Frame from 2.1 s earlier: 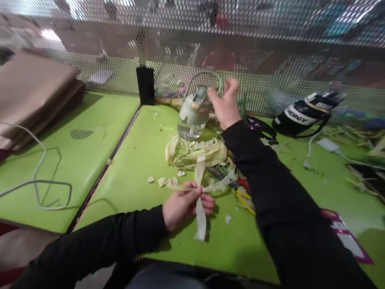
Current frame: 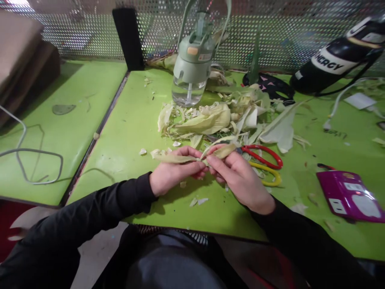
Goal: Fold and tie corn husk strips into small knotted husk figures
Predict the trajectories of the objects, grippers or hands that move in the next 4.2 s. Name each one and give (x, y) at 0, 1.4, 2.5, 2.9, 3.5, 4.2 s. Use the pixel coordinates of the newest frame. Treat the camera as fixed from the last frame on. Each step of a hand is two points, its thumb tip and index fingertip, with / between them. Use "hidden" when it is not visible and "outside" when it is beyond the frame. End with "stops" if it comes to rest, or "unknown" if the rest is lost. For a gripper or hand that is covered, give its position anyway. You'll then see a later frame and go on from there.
knotted pale corn husk strips: (202, 159) (203, 164) (202, 162) (197, 162) (203, 161) (203, 172)
left hand: (211, 163)/(200, 157) (206, 173)/(203, 163) (207, 162)/(206, 166) (208, 172)/(199, 171) (210, 165)/(207, 170) (212, 171)/(207, 180)
right hand: (206, 154)/(207, 157) (205, 159)/(211, 162) (208, 157)/(206, 156) (202, 167)/(194, 163) (203, 159)/(204, 155) (212, 162)/(196, 156)

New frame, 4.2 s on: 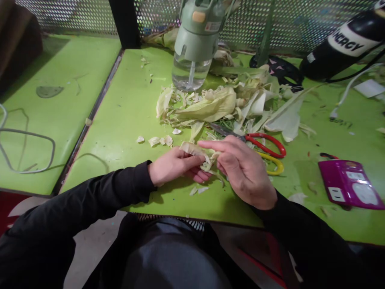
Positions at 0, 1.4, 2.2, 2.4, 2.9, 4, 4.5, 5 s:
knotted pale corn husk strips: (206, 161) (206, 155) (205, 152) (206, 141) (205, 140) (220, 164) (212, 164) (209, 169)
left hand: (215, 159)/(209, 168) (210, 164)/(209, 160) (214, 165)/(211, 160) (211, 147)/(204, 141) (213, 144)/(203, 140) (223, 168)/(219, 167) (223, 173)/(210, 167) (215, 174)/(205, 177)
right hand: (217, 149)/(199, 143) (212, 157)/(207, 160) (211, 156)/(209, 159) (208, 155)/(211, 157) (195, 152)/(200, 161) (226, 136)/(219, 143) (211, 153)/(201, 143) (207, 165)/(205, 139)

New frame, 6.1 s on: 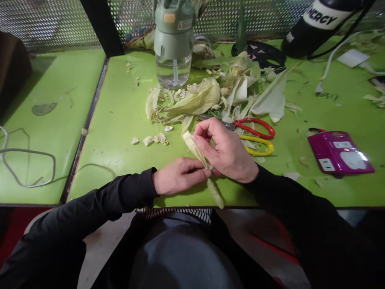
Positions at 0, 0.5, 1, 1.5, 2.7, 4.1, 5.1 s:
knotted pale corn husk strips: (208, 170) (195, 151) (196, 149) (193, 148) (201, 146) (199, 149) (195, 137)
clear water bottle with green lid: (174, 43) (174, 43) (174, 43) (174, 43) (166, 36) (159, 38) (159, 38)
large yellowish corn husk: (196, 100) (196, 100) (196, 100) (196, 100) (176, 93) (188, 94) (188, 94)
left hand: (214, 174)/(210, 185) (200, 137)/(190, 163) (196, 139)/(194, 160) (207, 154)/(202, 166) (206, 142)/(211, 149) (203, 153)/(204, 154) (193, 139)/(204, 132)
right hand: (194, 135)/(198, 137) (201, 150)/(214, 153) (202, 145)/(212, 149) (192, 149)/(194, 144) (174, 73)/(176, 72) (206, 153)/(213, 160) (212, 141)/(214, 145)

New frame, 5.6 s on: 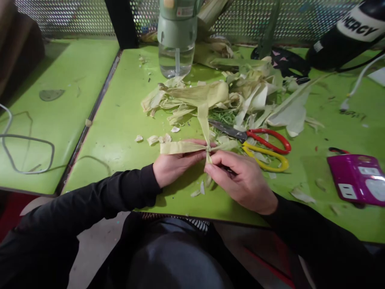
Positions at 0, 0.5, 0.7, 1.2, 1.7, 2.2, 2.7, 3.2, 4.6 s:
knotted pale corn husk strips: (208, 149) (210, 154) (208, 150) (209, 163) (211, 164) (205, 150) (205, 156) (205, 154) (208, 153)
left hand: (213, 152)/(217, 150) (208, 157)/(214, 157) (208, 153)/(211, 153) (215, 167)/(213, 171) (212, 165)/(214, 168) (214, 155)/(209, 159) (212, 163)/(208, 162) (211, 153)/(201, 151) (213, 152)/(198, 152)
right hand: (207, 163)/(216, 176) (207, 176)/(215, 191) (210, 170)/(213, 178) (214, 168)/(218, 179) (217, 168)/(224, 181) (209, 159)/(215, 168) (210, 163)/(214, 176) (204, 157)/(206, 165) (209, 156)/(215, 158)

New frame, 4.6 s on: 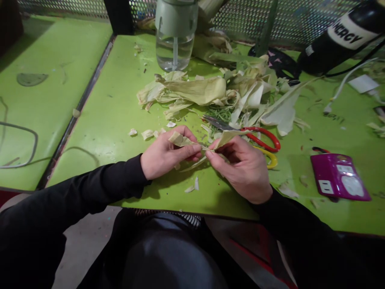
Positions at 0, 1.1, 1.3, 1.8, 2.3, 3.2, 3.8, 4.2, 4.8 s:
knotted pale corn husk strips: (205, 149) (203, 148) (204, 150) (210, 163) (206, 143) (198, 137) (204, 148) (201, 145) (193, 134)
left hand: (209, 147)/(195, 146) (214, 156)/(204, 151) (217, 160)/(207, 156) (211, 173)/(209, 166) (211, 144)/(204, 146) (195, 136)/(202, 132) (209, 149)/(204, 143) (214, 152)/(201, 142) (197, 136)/(191, 131)
right hand: (205, 151)/(211, 154) (204, 148)/(211, 147) (208, 143)/(206, 144) (207, 145)/(211, 156) (212, 139)/(211, 145) (200, 159)/(185, 157) (212, 150)/(206, 145) (214, 141)/(211, 144) (207, 151)/(219, 127)

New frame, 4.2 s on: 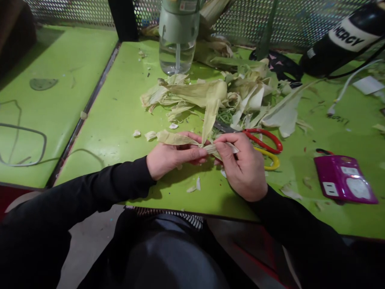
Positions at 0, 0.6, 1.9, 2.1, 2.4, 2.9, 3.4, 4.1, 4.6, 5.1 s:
knotted pale corn husk strips: (202, 146) (195, 135) (209, 147) (204, 148) (200, 153) (205, 150) (206, 157) stops
left hand: (215, 152)/(203, 144) (199, 137)/(193, 133) (216, 150)/(209, 152) (214, 152)/(209, 158) (218, 169)/(202, 168) (210, 154)/(207, 166) (212, 160)/(208, 171) (207, 160)/(206, 170) (203, 153)/(205, 166) (204, 158)/(206, 167)
right hand: (216, 142)/(213, 145) (208, 152)/(220, 129) (208, 146)/(216, 144) (208, 150)/(207, 147) (202, 159)/(196, 155) (208, 149)/(198, 144) (215, 152)/(211, 148) (206, 158)/(206, 163) (209, 165)/(201, 160) (211, 158)/(204, 160)

